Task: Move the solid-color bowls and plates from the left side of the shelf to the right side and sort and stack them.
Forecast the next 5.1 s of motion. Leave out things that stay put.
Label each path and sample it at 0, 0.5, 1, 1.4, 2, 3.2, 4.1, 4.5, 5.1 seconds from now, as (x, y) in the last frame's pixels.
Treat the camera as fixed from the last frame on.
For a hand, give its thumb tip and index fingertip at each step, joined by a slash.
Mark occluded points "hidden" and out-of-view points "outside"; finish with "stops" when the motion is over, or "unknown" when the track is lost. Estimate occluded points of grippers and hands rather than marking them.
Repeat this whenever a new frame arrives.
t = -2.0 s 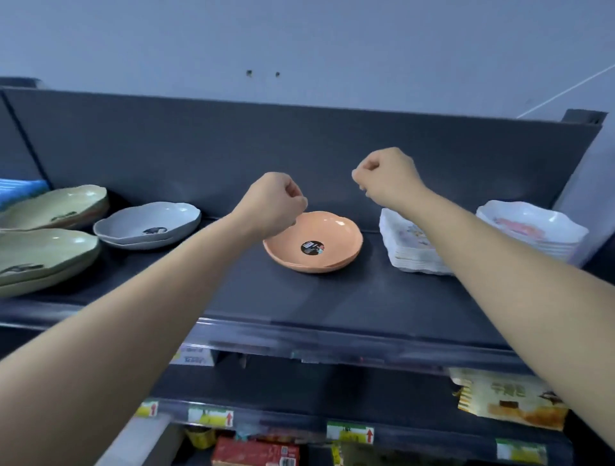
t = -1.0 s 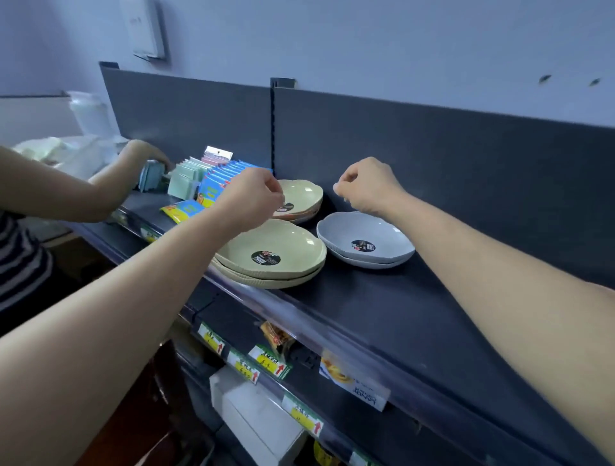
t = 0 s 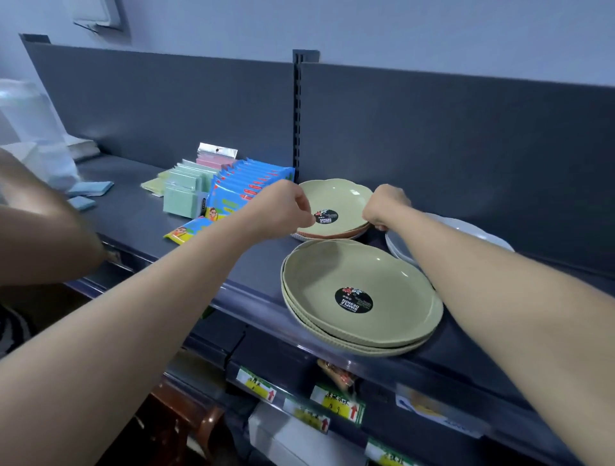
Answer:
green scalloped plate: (332, 206) (329, 192) (360, 251) (363, 283) stops
orange scalloped plate: (332, 233) (332, 233) (320, 203) (326, 210) (329, 212) (396, 174) outside outside outside
left hand: (311, 218)/(309, 218) (284, 209)/(287, 212) (265, 201)/(269, 206) (273, 210)/(275, 214) (276, 206)/(276, 203) (324, 165)/(328, 162) outside (571, 247)/(583, 249) (346, 194)/(345, 196)
right hand: (377, 214)/(375, 216) (391, 189)/(383, 190) (446, 243)/(444, 254) (426, 241)/(441, 249) (392, 211)/(398, 223) (506, 171)/(520, 178) outside outside (519, 247)/(514, 248)

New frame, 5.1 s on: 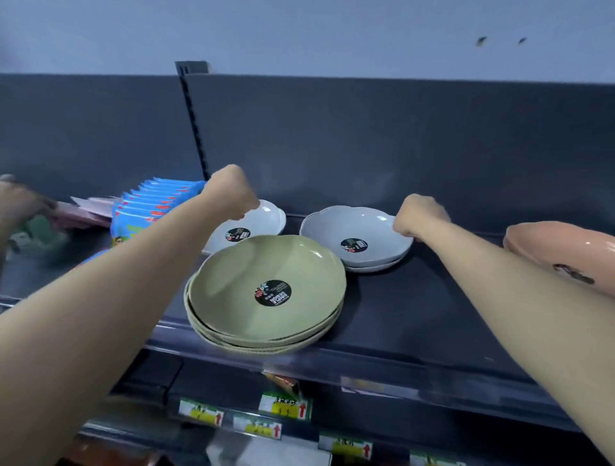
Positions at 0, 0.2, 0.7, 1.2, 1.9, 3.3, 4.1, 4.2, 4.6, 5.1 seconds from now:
green scalloped plate: (268, 286) (268, 286) (268, 286) (268, 286) (268, 286) (268, 287) (219, 253) (219, 247) (221, 238) (222, 231)
stack of green plates: (265, 323) (265, 323) (265, 323) (265, 323) (265, 323) (270, 320) (220, 289) (219, 282) (222, 271) (225, 262)
gray scalloped plate: (245, 227) (245, 227) (243, 224) (296, 189) (357, 224) (349, 224) (349, 224) (349, 224) (360, 228) (355, 226)
stack of gray plates: (356, 238) (356, 238) (356, 238) (356, 238) (356, 238) (356, 238) (356, 238) (356, 238) (353, 256) (351, 254)
left hand: (252, 200)/(250, 203) (206, 218)/(202, 217) (180, 221)/(183, 223) (224, 189)/(229, 191) (296, 221)/(293, 216) (198, 296)/(193, 301) (154, 262)/(159, 263) (155, 256)/(160, 252) (162, 254)/(168, 247) (170, 249)/(174, 241)
right hand: (411, 224)/(408, 226) (399, 217)/(394, 216) (352, 203)/(351, 201) (366, 156)/(363, 160) (410, 187)/(413, 193) (327, 261)/(346, 260) (346, 246)/(353, 251) (353, 245)/(361, 252) (390, 251)/(402, 241) (387, 254)/(384, 255)

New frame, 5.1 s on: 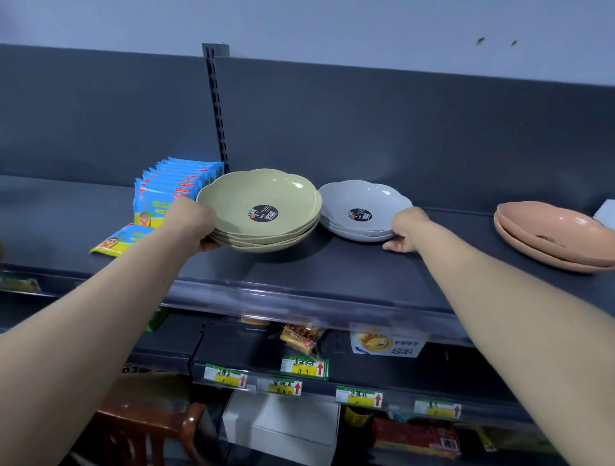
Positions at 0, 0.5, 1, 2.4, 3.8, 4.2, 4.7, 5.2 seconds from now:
green scalloped plate: (258, 203) (309, 203) (334, 204) (393, 195) (612, 209) outside hidden hidden
stack of green plates: (260, 232) (306, 230) (329, 229) (382, 226) (565, 248) outside hidden hidden
gray scalloped plate: (364, 206) (420, 204) (446, 217) (460, 231) outside hidden hidden hidden
stack of gray plates: (363, 230) (416, 229) (442, 241) (454, 250) outside hidden hidden hidden
left hand: (208, 219)/(211, 213) (265, 220)/(270, 211) (301, 218)/(298, 212) (336, 217)/(348, 211) (506, 223)/(509, 212) outside unknown
right hand: (397, 228)/(393, 229) (459, 231)/(447, 227) (490, 239)/(474, 237) (471, 189)/(464, 210) outside unknown

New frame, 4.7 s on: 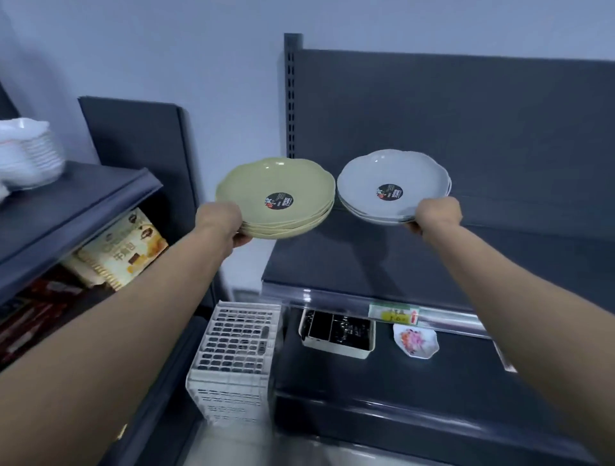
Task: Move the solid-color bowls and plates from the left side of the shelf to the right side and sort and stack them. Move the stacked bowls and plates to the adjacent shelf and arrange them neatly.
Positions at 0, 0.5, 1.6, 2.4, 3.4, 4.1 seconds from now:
green scalloped plate: (276, 191) (319, 208) (345, 214) (339, 211) stops
stack of green plates: (277, 219) (318, 226) (346, 232) (353, 232) stops
gray scalloped plate: (393, 184) (420, 212) (429, 227) (422, 227) stops
stack of gray plates: (387, 212) (412, 234) (426, 245) stops
left hand: (232, 220)/(243, 209) (290, 220)/(289, 214) (330, 233)/(327, 226) (332, 187)/(327, 187) outside outside
right hand: (425, 212)/(422, 206) (444, 235)/(443, 230) (449, 250)/(445, 243) (417, 186)/(416, 187) outside outside

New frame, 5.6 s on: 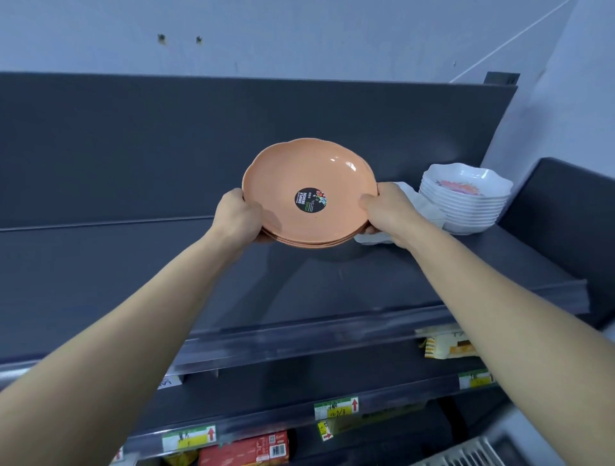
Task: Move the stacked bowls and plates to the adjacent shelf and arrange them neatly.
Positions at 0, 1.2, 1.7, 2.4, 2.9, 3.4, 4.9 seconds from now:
stack of square floral plates: (415, 207) (415, 207) (415, 207) (415, 207) (415, 207) (415, 207) (382, 212)

